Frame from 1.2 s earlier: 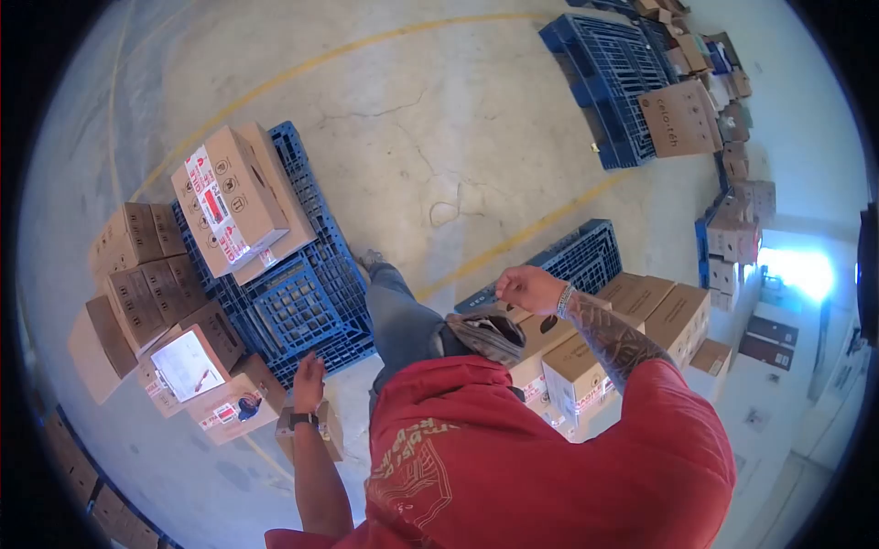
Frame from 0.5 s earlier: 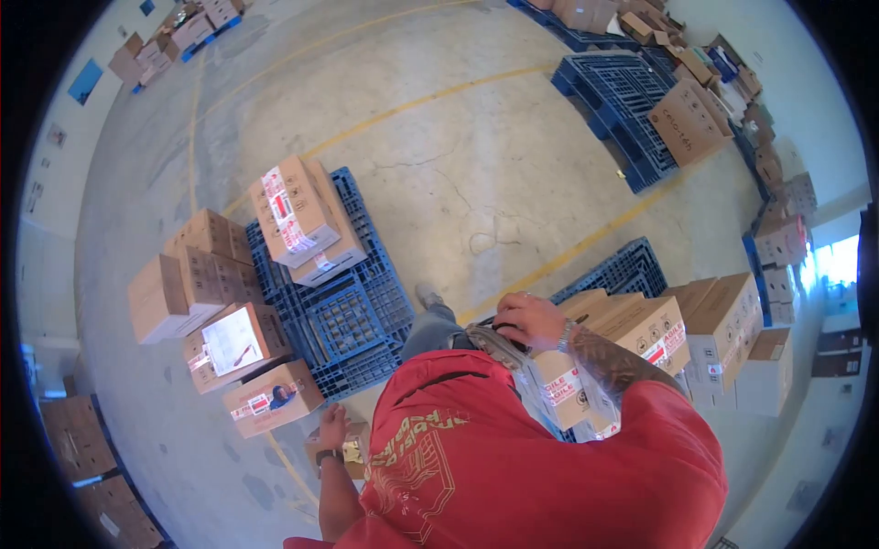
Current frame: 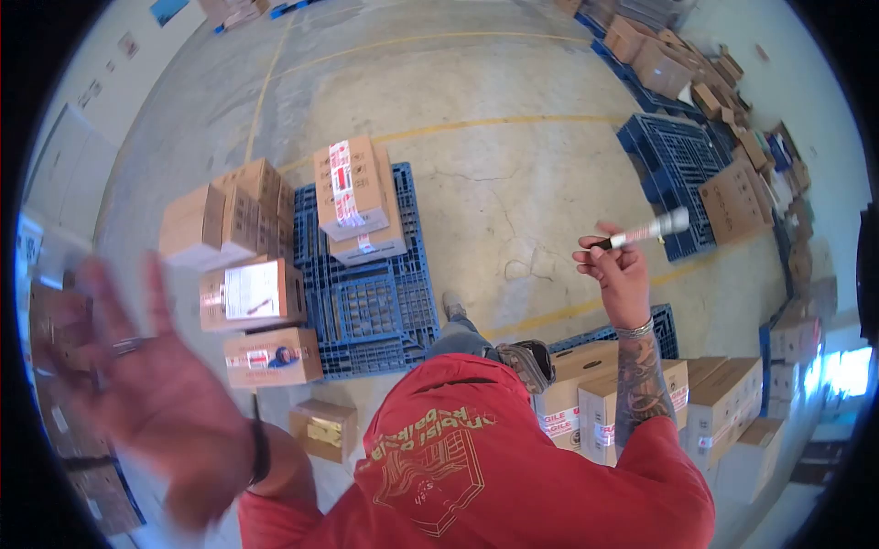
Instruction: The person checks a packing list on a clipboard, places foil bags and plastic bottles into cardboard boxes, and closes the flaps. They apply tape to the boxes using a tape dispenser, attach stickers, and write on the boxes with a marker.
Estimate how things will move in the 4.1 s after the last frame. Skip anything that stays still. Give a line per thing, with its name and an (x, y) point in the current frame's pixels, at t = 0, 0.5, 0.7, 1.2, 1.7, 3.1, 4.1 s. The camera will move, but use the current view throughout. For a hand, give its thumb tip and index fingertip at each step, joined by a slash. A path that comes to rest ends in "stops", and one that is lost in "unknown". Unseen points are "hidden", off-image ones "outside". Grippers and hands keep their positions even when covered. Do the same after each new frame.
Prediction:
white marker pen: (643, 231) (542, 268) (486, 255) (474, 185) (404, 208) (418, 208) (410, 206)
black marker cap: (600, 246) (493, 263) (443, 249) (385, 213) (360, 197) stops
left hand: (168, 478)/(74, 315) (386, 279)/(344, 205) (440, 272)/(441, 239) (368, 200)/(362, 208) (366, 193)/(360, 198) stops
right hand: (598, 246)/(598, 234) (503, 261)/(501, 261) (454, 242)/(457, 251) (455, 181)/(453, 185) (395, 202)/(390, 204) (411, 202)/(408, 203) (402, 202)/(399, 204)

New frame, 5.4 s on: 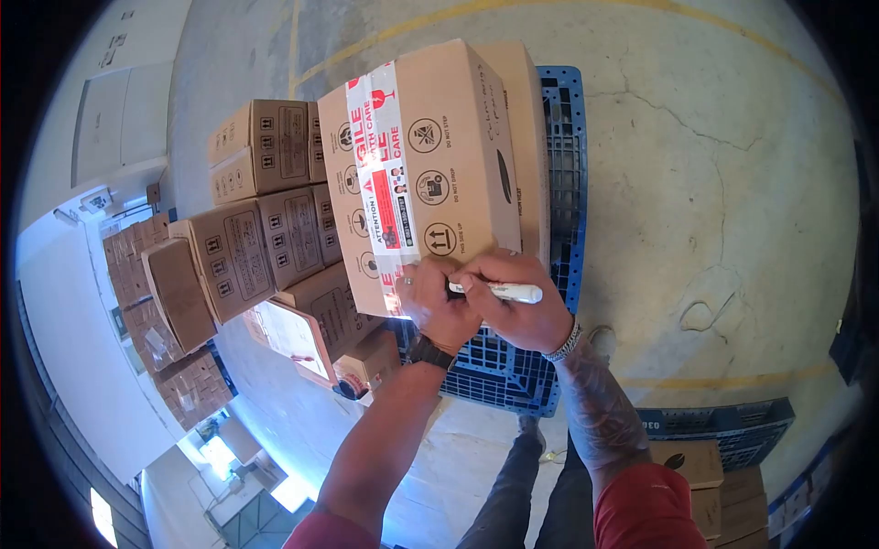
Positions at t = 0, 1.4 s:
white marker pen: (500, 291) outside
left hand: (479, 273)/(455, 277) (350, 488)/(352, 487)
right hand: (469, 284)/(467, 283) outside

